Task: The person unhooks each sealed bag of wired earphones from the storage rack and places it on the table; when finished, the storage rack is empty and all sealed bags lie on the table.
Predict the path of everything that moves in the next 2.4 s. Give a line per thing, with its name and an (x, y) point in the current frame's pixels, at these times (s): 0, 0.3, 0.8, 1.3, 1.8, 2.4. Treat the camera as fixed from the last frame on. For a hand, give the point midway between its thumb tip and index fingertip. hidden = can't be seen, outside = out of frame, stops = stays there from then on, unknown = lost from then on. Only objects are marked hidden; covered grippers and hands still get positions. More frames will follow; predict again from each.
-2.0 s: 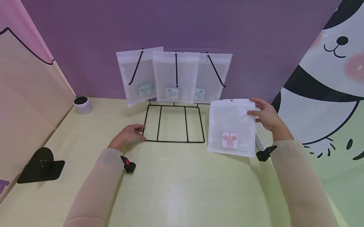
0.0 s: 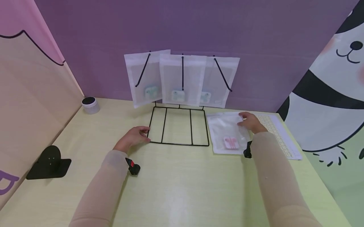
right hand: (244, 119) (245, 120) (244, 109) (242, 86) (234, 73) (233, 73)

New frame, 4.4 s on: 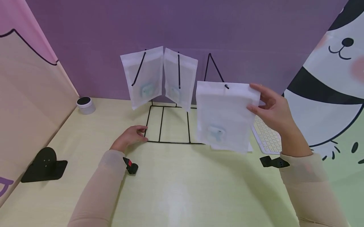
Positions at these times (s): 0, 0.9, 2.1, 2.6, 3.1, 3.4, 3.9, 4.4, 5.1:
white bag of blue earphones: (225, 116) (242, 151) (236, 179) (234, 181) stops
right hand: (252, 96) (266, 127) (247, 154) (247, 157) (248, 152) (238, 136) (214, 113) (200, 85) (194, 74)

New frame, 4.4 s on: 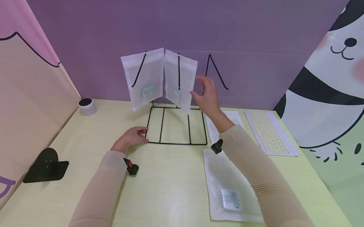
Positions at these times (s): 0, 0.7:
right hand: (200, 86) (195, 75)

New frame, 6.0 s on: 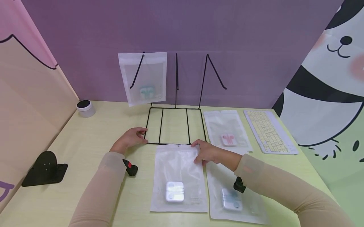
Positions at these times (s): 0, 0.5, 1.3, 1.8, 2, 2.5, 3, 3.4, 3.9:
left hand: (156, 134) (156, 134) (156, 134) (156, 135) (156, 134) (154, 131) (137, 98) (132, 82) (137, 75)
right hand: (200, 154) (198, 153) (204, 142) (208, 134) (209, 135) stops

